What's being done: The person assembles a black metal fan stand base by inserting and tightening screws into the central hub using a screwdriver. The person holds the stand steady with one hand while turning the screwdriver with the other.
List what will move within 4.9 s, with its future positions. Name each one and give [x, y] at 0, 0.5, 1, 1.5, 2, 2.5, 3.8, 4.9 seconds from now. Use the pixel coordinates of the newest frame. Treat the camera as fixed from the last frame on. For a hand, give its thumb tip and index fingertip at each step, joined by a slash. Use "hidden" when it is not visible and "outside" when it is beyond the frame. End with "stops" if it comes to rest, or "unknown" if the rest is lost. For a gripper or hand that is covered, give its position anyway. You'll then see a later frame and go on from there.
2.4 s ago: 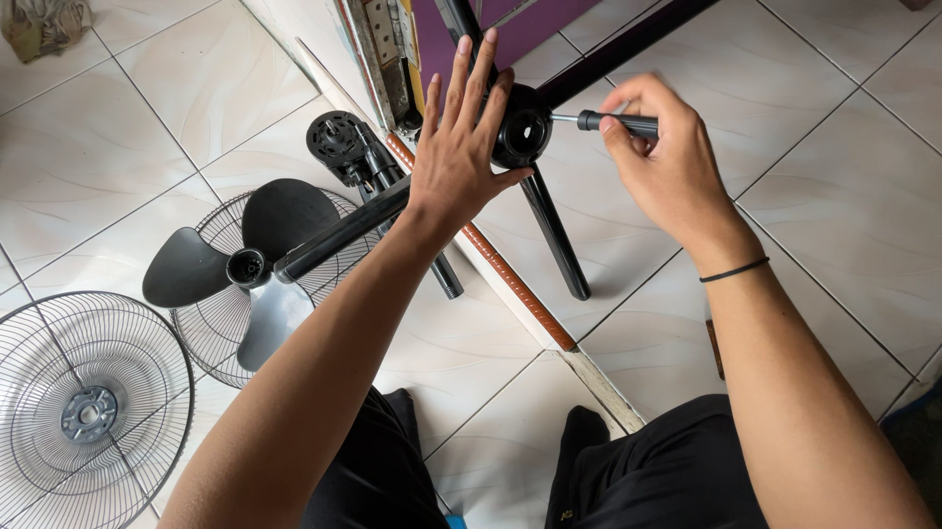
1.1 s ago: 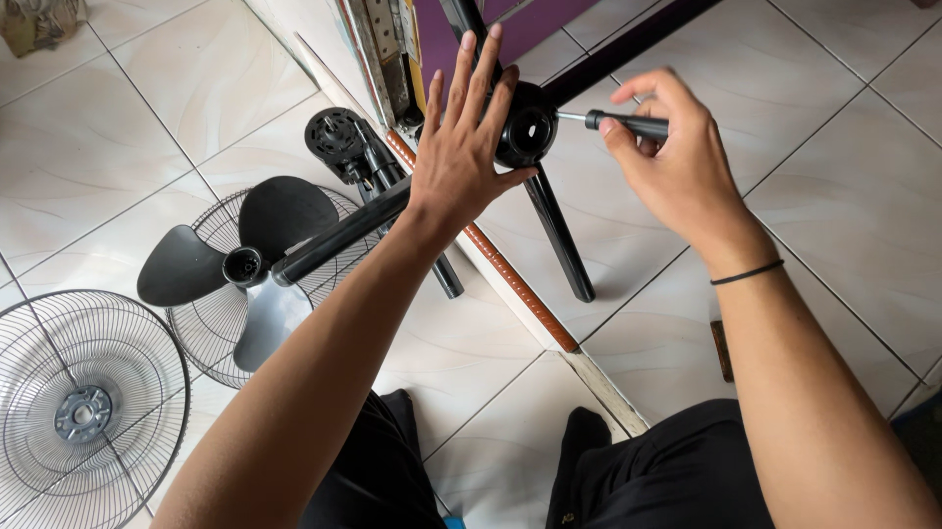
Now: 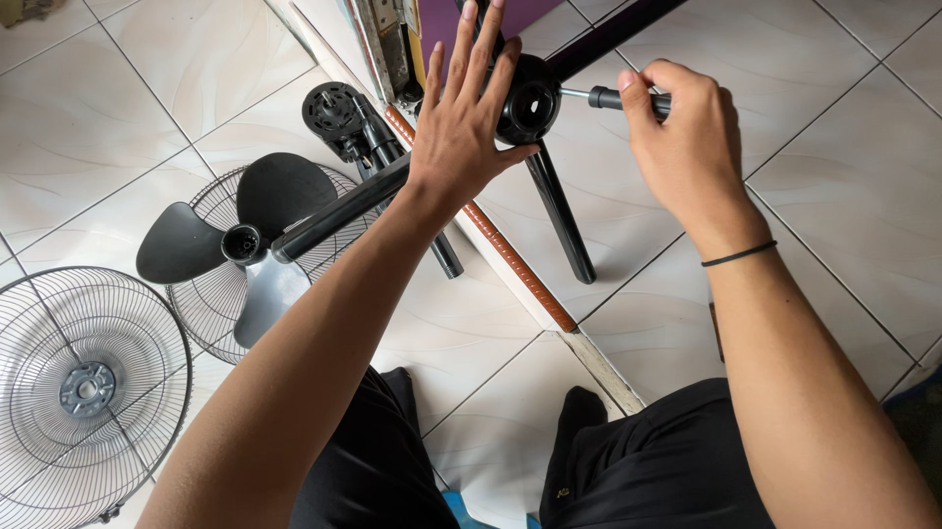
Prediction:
black cross-shaped fan stand base: [527, 100] [527, 99] [525, 100] [525, 102] [526, 102] [527, 101] [541, 153] [551, 189]
black-handled screwdriver: [615, 98] [616, 94] [612, 95] [613, 96] [613, 98] [618, 98] [619, 152] [622, 153]
left hand: [536, 152]/[512, 40] [537, 152]/[514, 41] [536, 151]/[510, 40] [537, 152]/[510, 45] [537, 150]/[511, 45] [535, 152]/[513, 43] [533, 206]/[526, 102] [537, 232]/[550, 151]
right hand: [614, 76]/[629, 101] [611, 88]/[619, 98] [603, 96]/[608, 87] [608, 93]/[620, 91] [611, 84]/[619, 89] [614, 88]/[625, 97] [611, 163]/[623, 161] [617, 158]/[628, 168]

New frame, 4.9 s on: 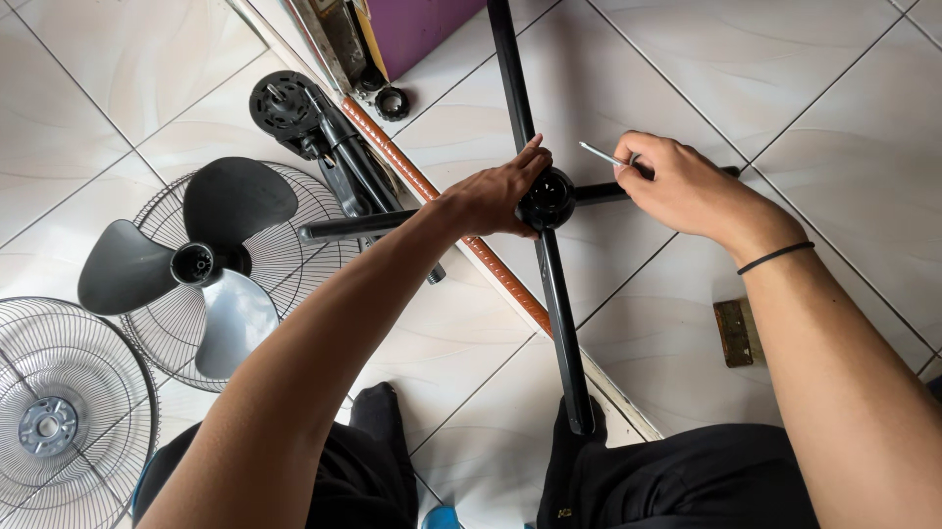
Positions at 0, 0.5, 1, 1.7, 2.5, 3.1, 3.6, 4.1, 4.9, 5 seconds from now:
black-handled screwdriver: [624, 165] [643, 126] [561, 149] [560, 158] [568, 165] stops
small round black plastic cap: [391, 103] [391, 103] [406, 108] [425, 114] [483, 154] stops
left hand: [530, 244]/[544, 154] [526, 247]/[542, 160] [465, 138]/[438, 96] [430, 137]/[412, 93] [482, 170]/[480, 122] [475, 152]/[472, 140] [470, 154]/[475, 140] [469, 138]/[468, 128] [465, 155]/[466, 147] [462, 153]/[464, 149]
right hand: [618, 171]/[630, 181] [632, 125]/[641, 154] [557, 154]/[529, 125] [556, 162]/[532, 141] [561, 167]/[540, 148] [563, 170]/[542, 150] [559, 169]/[539, 151] [563, 171]/[543, 153] stops

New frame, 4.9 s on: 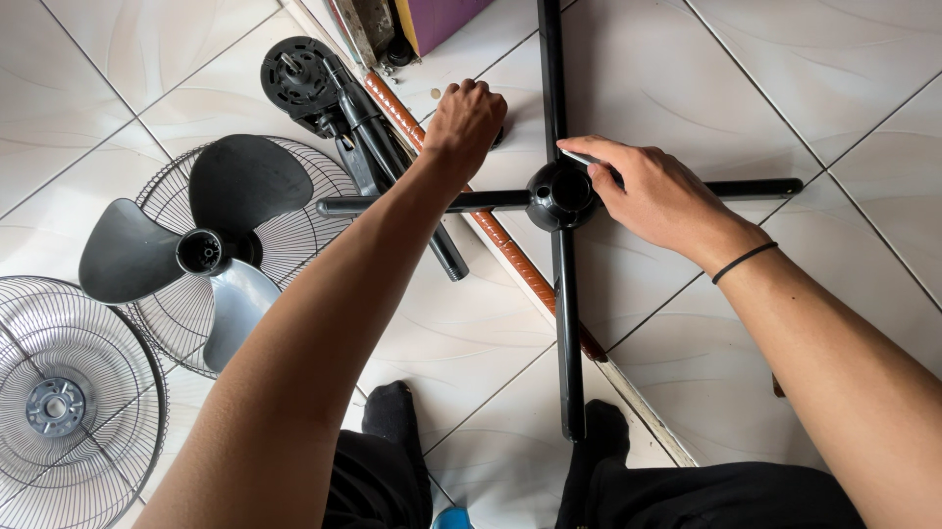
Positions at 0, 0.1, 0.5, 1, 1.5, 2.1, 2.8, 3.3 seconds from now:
black-handled screwdriver: [596, 165] [596, 165] [602, 165] [637, 128] [741, 210] [708, 262] [684, 263] [670, 267]
small silver screw: hidden hidden hidden [532, 54] [612, 84] [597, 112] [598, 116] hidden
left hand: [476, 128]/[477, 120] [473, 126]/[475, 122] [495, 122]/[483, 109] [564, 68]/[565, 76] [613, 71]/[617, 81] [575, 110]/[595, 97] [580, 110]/[598, 102] [588, 143]/[590, 128]
right hand: [592, 171]/[567, 146] [591, 171]/[566, 147] [591, 167]/[567, 140] [621, 133]/[594, 68] [710, 206]/[716, 89] [680, 269]/[665, 175] [654, 266]/[644, 192] [660, 278]/[628, 202]

